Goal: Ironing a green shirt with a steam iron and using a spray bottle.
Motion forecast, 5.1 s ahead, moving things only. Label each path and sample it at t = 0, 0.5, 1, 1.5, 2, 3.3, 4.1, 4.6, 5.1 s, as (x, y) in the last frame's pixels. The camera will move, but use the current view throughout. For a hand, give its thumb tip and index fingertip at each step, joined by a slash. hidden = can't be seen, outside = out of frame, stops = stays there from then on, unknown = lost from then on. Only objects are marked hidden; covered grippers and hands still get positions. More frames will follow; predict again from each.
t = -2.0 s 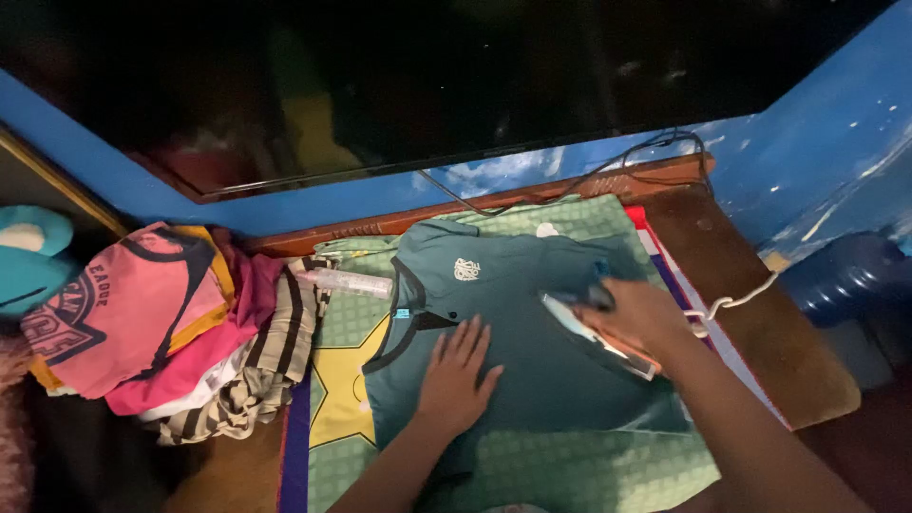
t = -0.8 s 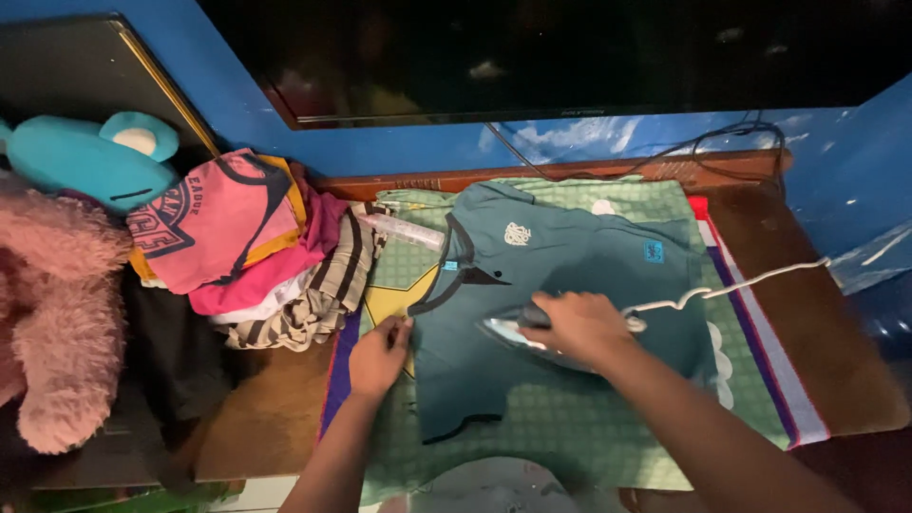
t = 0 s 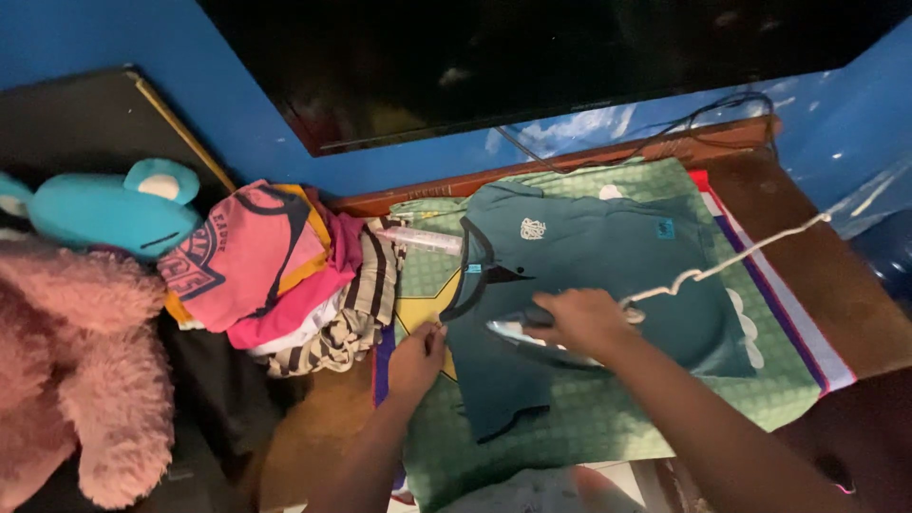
steam iron: (553, 333) (555, 343) (638, 306) (595, 273) (655, 301) (578, 330) (698, 328) stops
clear spray bottle with pink top: (422, 239) (422, 239) (422, 239) (422, 239) (423, 251) (462, 312) hidden hidden hidden
left hand: (444, 331)/(438, 337) (443, 327)/(437, 337) (491, 323)/(476, 319) (551, 330)/(528, 294) (413, 245)/(389, 259) (431, 268)/(468, 276) (542, 278)/(527, 325) (518, 218)/(506, 253) (470, 209)/(461, 245)
right hand: (527, 339)/(543, 319) (531, 347)/(540, 318) (607, 287)/(639, 277) (566, 263)/(582, 240) (627, 279)/(657, 287) (562, 337)/(570, 312) (673, 310)/(704, 302) (677, 311)/(710, 303) (672, 309)/(705, 293)

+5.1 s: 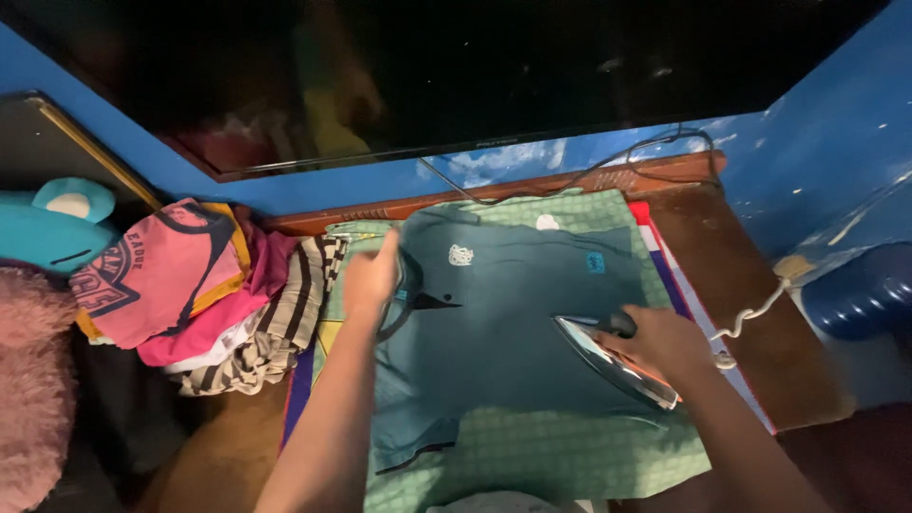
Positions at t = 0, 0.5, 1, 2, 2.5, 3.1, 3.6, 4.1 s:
steam iron: (617, 358) (566, 340) (493, 341) (475, 349) (544, 342) (548, 349) (562, 362) (544, 298)
clear spray bottle with pink top: hidden (317, 389) (330, 379) (325, 314) (337, 311) (331, 305) stops
left hand: (395, 232)/(389, 267) (332, 310)/(334, 358) (345, 298)/(346, 344) (349, 304)/(328, 294) (360, 325)/(343, 308) (357, 336)/(324, 312) (458, 351)/(459, 325) (477, 355)/(473, 320)
right hand: (593, 340)/(628, 324) (533, 332)/(559, 301) (459, 343)/(478, 324) (446, 358)/(466, 335) (513, 331)/(539, 317) (516, 335)/(541, 324) (528, 343)/(555, 341) (516, 268)/(549, 257)

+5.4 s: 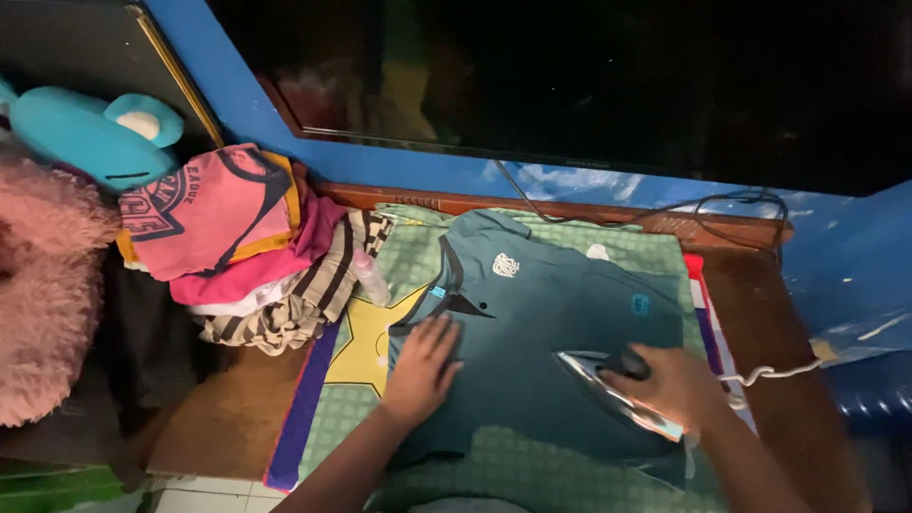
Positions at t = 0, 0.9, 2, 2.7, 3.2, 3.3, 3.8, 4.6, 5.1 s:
steam iron: (624, 392) (485, 360) (584, 410) (622, 422) (604, 333) (574, 319) (549, 322) (617, 374) (635, 327)
left hand: (459, 365)/(455, 322) (387, 346)/(385, 347) (504, 340)/(518, 308) (509, 353)/(512, 318) (497, 353)/(486, 308) (493, 355)/(480, 310) (478, 357)/(467, 318) (543, 337)/(549, 306) (544, 348)/(543, 308)
right hand: (603, 378)/(624, 374) (458, 378)/(478, 355) (557, 396)/(585, 394) (597, 393)/(636, 391) (581, 311)/(609, 311) (551, 302)/(578, 291) (520, 305)/(539, 293) (599, 343)/(632, 347) (617, 298)/(653, 296)

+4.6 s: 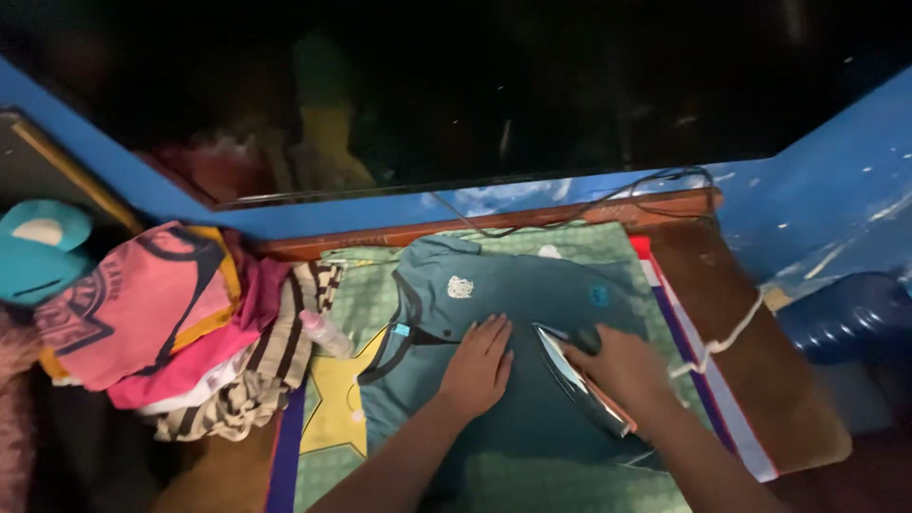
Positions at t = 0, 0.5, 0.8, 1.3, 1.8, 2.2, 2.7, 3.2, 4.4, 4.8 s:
steam iron: (587, 378) (596, 325) (604, 377) (454, 375) (561, 380) (454, 406) (437, 405) (425, 398) (515, 413) (592, 386)
left hand: (509, 356)/(509, 324) (513, 366)/(505, 326) (450, 397)/(443, 358) (374, 392)/(354, 375) (373, 389)/(362, 398) (377, 423)/(365, 424) (374, 451)/(361, 458) (370, 456)/(355, 463) (404, 377)/(398, 367) (486, 380)/(487, 352)
right hand: (563, 351)/(597, 347) (573, 301)/(607, 291) (577, 366)/(605, 353) (428, 380)/(439, 350) (532, 360)/(559, 358) (434, 415)/(449, 390) (416, 415)/(430, 388) (394, 403)/(414, 378) (482, 406)/(509, 395) (562, 363)/(597, 358)

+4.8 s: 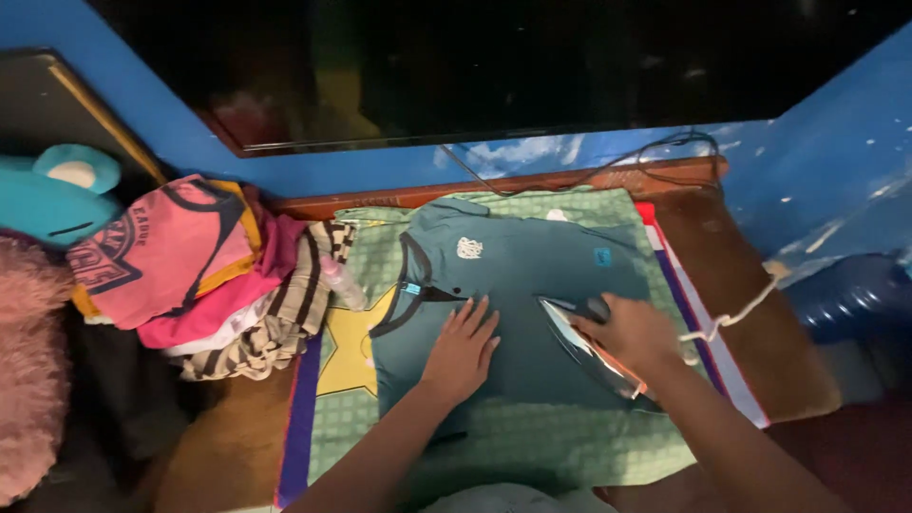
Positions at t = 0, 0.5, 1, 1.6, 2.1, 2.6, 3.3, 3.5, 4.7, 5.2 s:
steam iron: (598, 346) (613, 355) (612, 362) (540, 359) (628, 326) (525, 340) (603, 391) (544, 385) (500, 367) (581, 291)
left hand: (494, 340)/(496, 314) (507, 375)/(486, 319) (450, 391)/(477, 364) (458, 401)/(434, 404) (423, 333)/(371, 316) (387, 317)/(375, 316) (362, 357)/(360, 375) (361, 359)/(363, 372) (361, 361)/(358, 373) (364, 359)/(359, 363)
right hand: (570, 324)/(604, 320) (590, 342)/(616, 318) (596, 362)/(615, 334) (511, 367)/(528, 338) (603, 300)/(636, 292) (503, 347)/(514, 322) (583, 397)/(594, 368) (518, 395)/(531, 363) (480, 371)/(495, 348) (557, 259)/(590, 251)

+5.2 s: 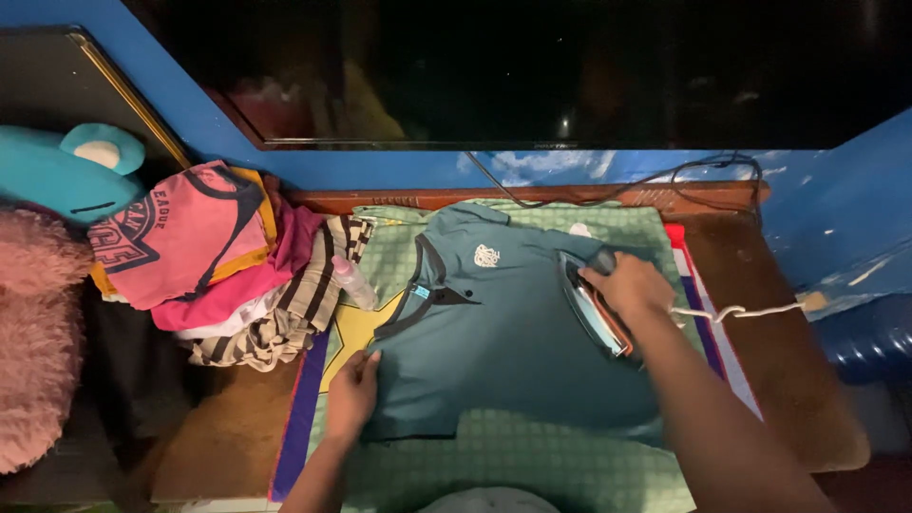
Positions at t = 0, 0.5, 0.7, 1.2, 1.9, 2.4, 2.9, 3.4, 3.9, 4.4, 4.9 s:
steam iron: (601, 306) (596, 354) (606, 303) (574, 385) (468, 388) (408, 394) (412, 425) (430, 384) (412, 396) (427, 388) (415, 355)
left hand: (376, 355)/(370, 360) (376, 357)/(371, 359) (379, 354)/(371, 357) (377, 368)/(357, 376) (381, 449)/(364, 423) (378, 452)/(341, 428) (306, 414)/(301, 424) (300, 407)/(290, 405) (300, 393)/(294, 394) (379, 429)/(360, 429) (379, 452)/(356, 469)
right hand: (579, 272)/(614, 266) (575, 324)/(612, 323) (586, 273)/(622, 266) (552, 381)/(574, 351) (445, 388)/(453, 352) (384, 402)/(400, 361) (397, 438)/(412, 407) (412, 394)/(425, 360) (393, 403)/(407, 369) (411, 390)/(434, 363) (392, 356)/(412, 330)

